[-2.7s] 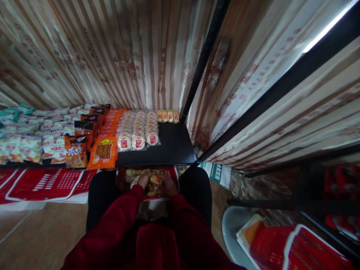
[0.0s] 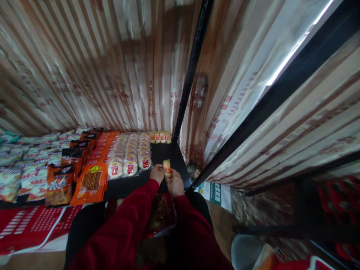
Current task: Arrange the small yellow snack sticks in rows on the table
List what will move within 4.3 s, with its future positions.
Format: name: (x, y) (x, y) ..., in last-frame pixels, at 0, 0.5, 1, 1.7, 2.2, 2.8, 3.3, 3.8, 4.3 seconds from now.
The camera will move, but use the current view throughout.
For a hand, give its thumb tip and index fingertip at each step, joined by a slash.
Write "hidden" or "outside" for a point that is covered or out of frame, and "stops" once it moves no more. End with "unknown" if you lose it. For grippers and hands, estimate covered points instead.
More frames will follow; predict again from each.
small yellow snack packet: (167, 168) (169, 159) (172, 150) (175, 141) (175, 137) stops
left hand: (165, 170)/(164, 168) (167, 163)/(167, 160) unknown
right hand: (168, 177)/(170, 170) (171, 169)/(172, 162) (173, 159)/(174, 154) (173, 151)/(178, 145) (173, 147)/(178, 140) (171, 147)/(177, 139) stops

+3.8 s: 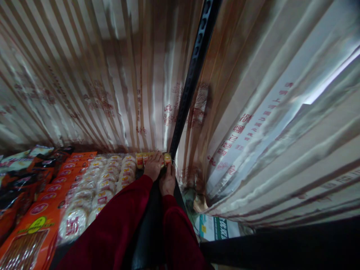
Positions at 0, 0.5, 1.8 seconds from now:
left hand: (161, 162)/(164, 156) (161, 164)/(165, 155) (158, 190)/(159, 186)
right hand: (166, 176)/(170, 163) (165, 175)/(168, 163) (162, 192)/(160, 183)

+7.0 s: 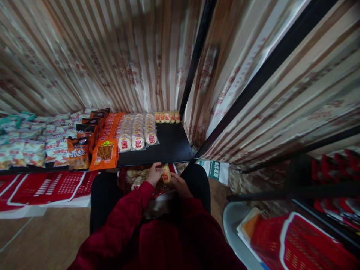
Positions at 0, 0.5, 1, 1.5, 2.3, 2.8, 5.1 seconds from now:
small yellow snack packet: (166, 174) (167, 168) (169, 157) (170, 147) (167, 133) (164, 125) (158, 121)
left hand: (163, 171)/(162, 165) (167, 164)/(165, 163) (169, 155)/(167, 152) (167, 148)/(167, 145) (166, 137)/(166, 136) (165, 128)/(167, 128) unknown

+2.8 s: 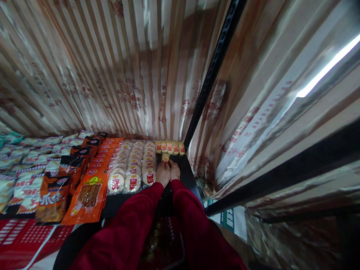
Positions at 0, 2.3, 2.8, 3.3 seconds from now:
small yellow snack packet: (165, 158) (158, 152) stops

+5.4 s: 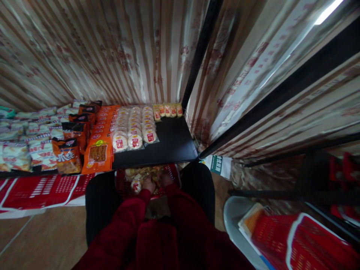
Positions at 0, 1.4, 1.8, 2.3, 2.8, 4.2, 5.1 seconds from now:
small yellow snack packet: hidden (159, 180) (159, 180) (158, 181) (164, 172) (171, 138) (170, 123)
right hand: (157, 178)/(157, 179) (162, 181)/(166, 181) (163, 184)/(164, 184) (165, 181)/(163, 175) (168, 175)/(166, 169) (174, 144)/(173, 140) (171, 131)/(171, 126)

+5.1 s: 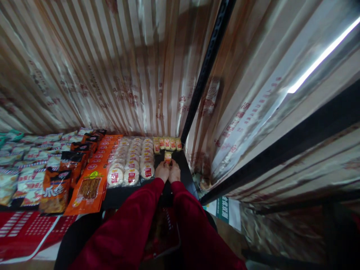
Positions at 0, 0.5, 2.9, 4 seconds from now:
small yellow snack packet: (168, 158) (166, 152) (162, 148) (162, 148)
left hand: (166, 164)/(167, 162) (167, 157)/(168, 157) (166, 158)/(167, 157) (164, 196)/(166, 191)
right hand: (168, 166)/(169, 160) (167, 158)/(167, 153) (164, 162)/(163, 157) (166, 195)/(162, 186)

